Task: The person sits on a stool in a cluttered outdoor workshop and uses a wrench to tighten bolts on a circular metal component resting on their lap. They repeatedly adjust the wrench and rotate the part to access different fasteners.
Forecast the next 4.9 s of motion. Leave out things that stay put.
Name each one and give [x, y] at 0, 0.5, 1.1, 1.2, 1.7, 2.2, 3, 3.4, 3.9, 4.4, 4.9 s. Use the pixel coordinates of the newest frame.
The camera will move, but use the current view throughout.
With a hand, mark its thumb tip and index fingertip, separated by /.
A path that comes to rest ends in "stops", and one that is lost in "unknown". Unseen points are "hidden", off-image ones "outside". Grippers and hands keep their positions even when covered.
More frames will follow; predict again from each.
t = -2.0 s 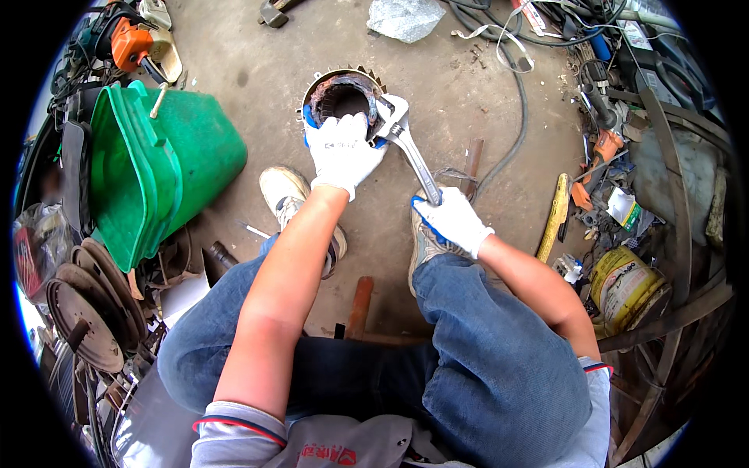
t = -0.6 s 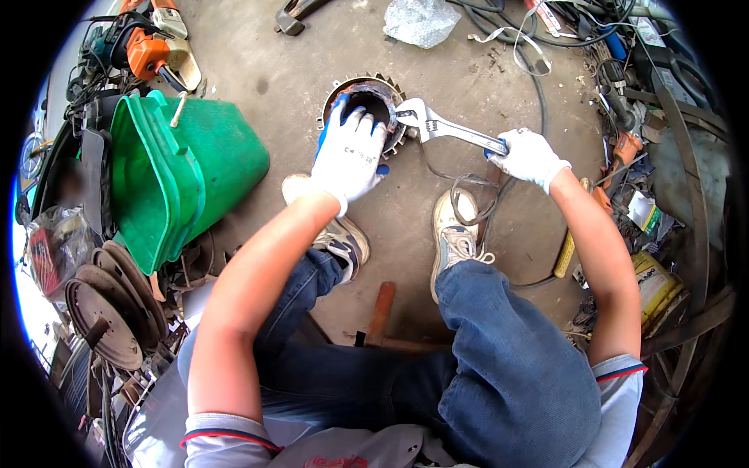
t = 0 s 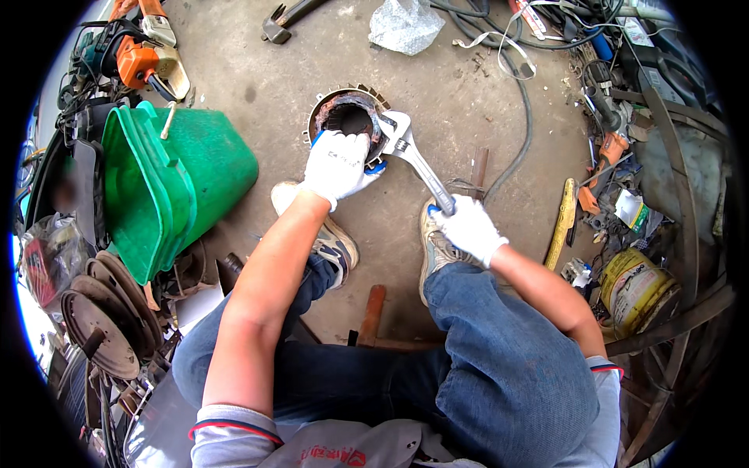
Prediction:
silver adjustable wrench: [419, 161] [440, 133] [443, 114] [442, 114] [431, 149] [446, 116] [512, 104] [469, 146] [431, 146] [437, 139] [437, 136]
round metal motor housing with cord: [350, 125] [350, 126] [351, 126] [351, 125] [349, 127] [353, 124] [355, 126] [386, 140] stops
left hand: [379, 167]/[362, 145] [391, 163]/[369, 145] [391, 162]/[370, 143] [392, 161]/[371, 142] [389, 159]/[370, 145] [395, 160]/[372, 144] [364, 172]/[359, 150] [430, 176]/[399, 153] [423, 174]/[402, 152] [433, 166]/[404, 145] [430, 161]/[405, 148]
right hand: [437, 204]/[447, 206] [490, 144]/[488, 138] [497, 100]/[488, 94] [499, 108]/[492, 103] [471, 185]/[473, 181] [499, 109]/[495, 105] [502, 159]/[504, 160] [476, 199]/[483, 170] [448, 191]/[454, 155] [458, 179]/[465, 144] [467, 172]/[467, 144]

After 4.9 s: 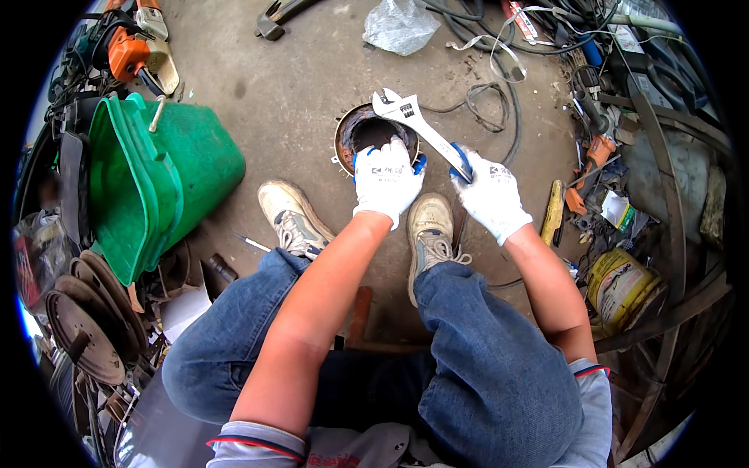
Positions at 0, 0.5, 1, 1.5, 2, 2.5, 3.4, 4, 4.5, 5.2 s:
silver adjustable wrench: [431, 136] [418, 148] [414, 157] [418, 159] [416, 155] [419, 148] [430, 152] [426, 148] [436, 129] [442, 125]
left hand: [422, 161]/[397, 148] [406, 134]/[399, 140] [402, 122]/[402, 134] [406, 120]/[405, 130] [409, 130]/[405, 138] [419, 181]/[392, 147] [418, 170]/[393, 152] [420, 169]/[394, 153] [421, 169]/[394, 154] [416, 178]/[395, 147]
right hand: [460, 172]/[460, 145] [428, 200]/[433, 192] [423, 208]/[428, 196] [425, 207]/[431, 192] [428, 198]/[435, 179] [431, 195]/[445, 159] [450, 195]/[459, 167] [445, 192]/[456, 159] [473, 166]/[469, 136] [476, 163]/[476, 139]

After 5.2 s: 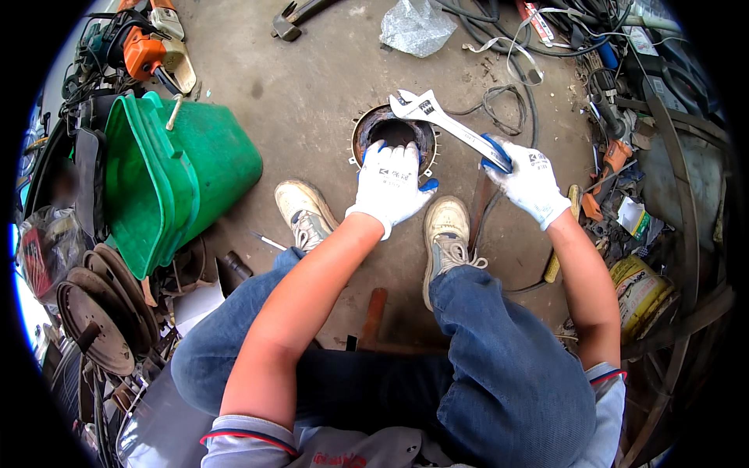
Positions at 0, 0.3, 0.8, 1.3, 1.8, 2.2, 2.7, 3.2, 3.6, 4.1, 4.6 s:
silver adjustable wrench: [453, 126] [436, 145] [422, 157] [446, 144] [457, 121] [445, 144] [435, 157] [461, 126] [452, 146] [457, 142] [465, 111]
left hand: [428, 180]/[407, 149] [412, 181]/[397, 161] [409, 185]/[396, 163] [431, 175]/[406, 149] [432, 172]/[407, 152] [431, 171]/[407, 150] [426, 175]/[407, 157] [432, 175]/[408, 154] stops
right hand: [488, 165]/[487, 140] [452, 194]/[461, 187] [420, 214]/[428, 211] [475, 190]/[477, 175] [502, 156]/[500, 149] [473, 194]/[478, 189] [447, 210]/[454, 204] [507, 162]/[502, 153] [484, 193]/[486, 186] [490, 189]/[489, 180] [519, 129]/[514, 122]

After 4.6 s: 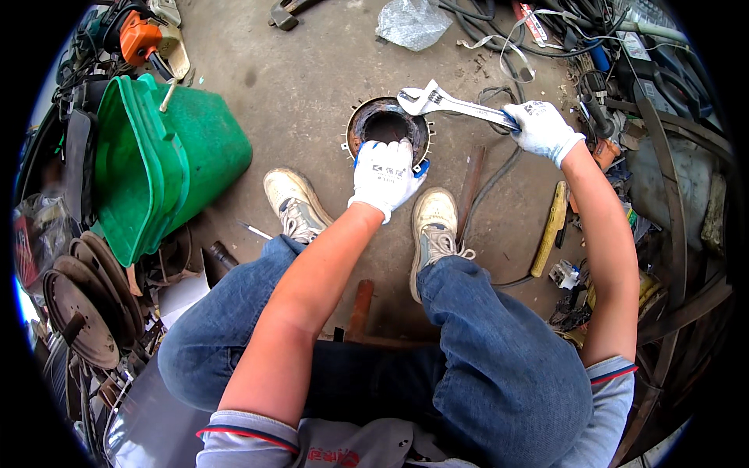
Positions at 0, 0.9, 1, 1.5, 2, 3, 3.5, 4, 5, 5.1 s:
silver adjustable wrench: [459, 106] [468, 178] [443, 180] [428, 171] [413, 168] [415, 172] [426, 171] [439, 163] [419, 166] [424, 166]
round metal motor housing with cord: [387, 135] [378, 131] [376, 131] [379, 132] [375, 132] stops
left hand: [425, 168]/[403, 147] [424, 172]/[394, 134] [420, 171]/[395, 135] [411, 172]/[395, 143] [401, 175]/[392, 149] [401, 175]/[387, 153] stops
right hand: [511, 127]/[507, 120] [463, 213]/[449, 231] [449, 207]/[433, 236] [427, 198]/[410, 226] [408, 190]/[386, 222] [417, 193]/[396, 229] [426, 195]/[419, 224] [449, 182]/[446, 218] [417, 184]/[407, 220] [426, 184]/[422, 223]

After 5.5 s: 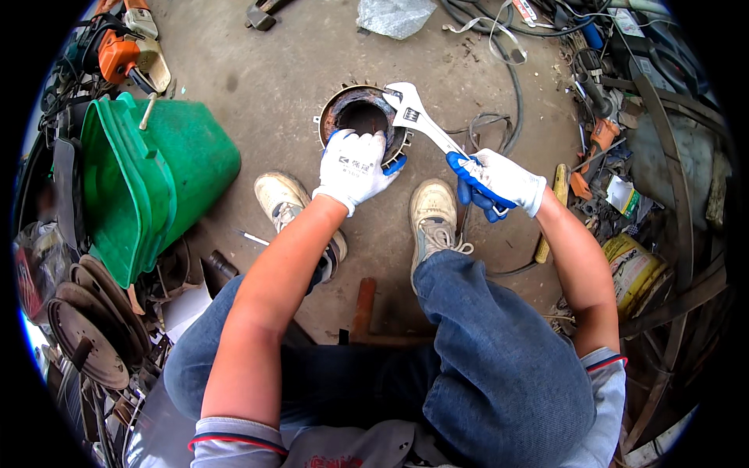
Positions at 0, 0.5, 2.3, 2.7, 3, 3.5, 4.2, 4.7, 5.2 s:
silver adjustable wrench: [444, 140] [434, 161] [452, 130] [446, 139] [446, 154] [449, 149] [412, 163] [458, 132] [458, 128]
right hand: [450, 156]/[471, 198] [443, 177]/[440, 218] [465, 178]/[491, 186] [460, 166]/[472, 192] [463, 177]/[464, 213] [461, 172]/[465, 202] [411, 192]/[402, 216] [470, 186]/[494, 186] [475, 173]/[498, 175]

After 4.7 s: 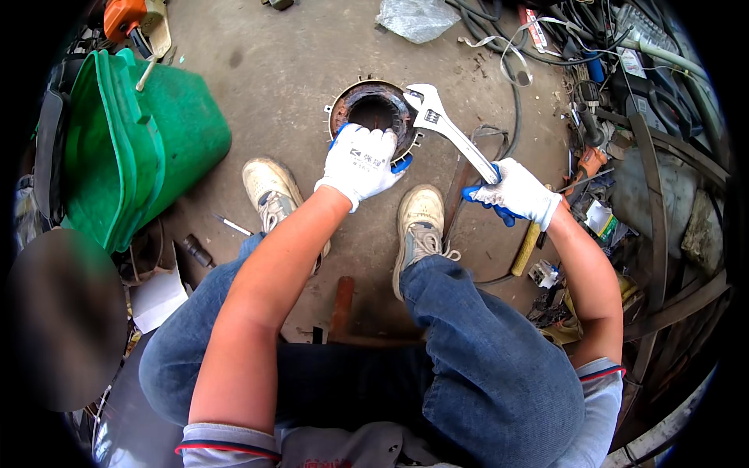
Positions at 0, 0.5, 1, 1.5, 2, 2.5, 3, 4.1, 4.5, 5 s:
silver adjustable wrench: [462, 143] [463, 139] [422, 170] [428, 174] [434, 174] [416, 177] [433, 168] [465, 150] [472, 142] [450, 165]
round metal motor housing with cord: [373, 122] [372, 122] [357, 117] [362, 116] [362, 117] [363, 117] [366, 116] [367, 116] [370, 116] [376, 118]
left hand: [404, 163]/[385, 141] [398, 164]/[381, 136] [400, 147]/[378, 124] [388, 157]/[374, 126] [386, 158]/[368, 134] [386, 156]/[366, 142] [388, 158]/[367, 140] [391, 158]/[370, 140] [396, 159]/[374, 139] [405, 152]/[388, 136]
right hand: [468, 196]/[490, 199] [474, 184]/[494, 189] [423, 214]/[415, 220] [432, 218]/[419, 220] [443, 208]/[431, 221] [407, 214]/[398, 230] [434, 195]/[423, 221] [478, 176]/[486, 204] [489, 167]/[497, 193] [457, 191]/[446, 221]

